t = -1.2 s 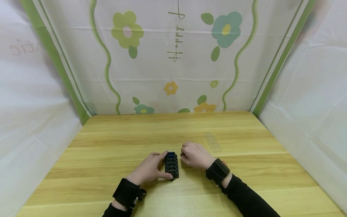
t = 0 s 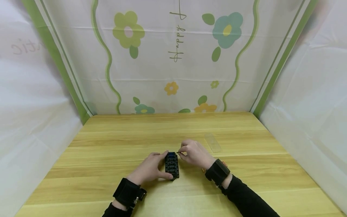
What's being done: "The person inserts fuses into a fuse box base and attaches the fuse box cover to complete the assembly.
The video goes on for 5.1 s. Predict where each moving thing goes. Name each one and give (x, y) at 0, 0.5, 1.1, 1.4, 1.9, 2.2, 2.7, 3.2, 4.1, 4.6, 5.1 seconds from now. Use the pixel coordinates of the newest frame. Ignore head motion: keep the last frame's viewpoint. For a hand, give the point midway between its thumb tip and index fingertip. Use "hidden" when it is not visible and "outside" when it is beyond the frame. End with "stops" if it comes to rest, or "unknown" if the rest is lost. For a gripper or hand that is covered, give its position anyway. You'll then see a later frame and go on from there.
green blade fuse: (178, 153) (176, 155) (172, 157) (172, 158) (171, 158) (171, 158) (172, 158) (171, 158) hidden hidden hidden

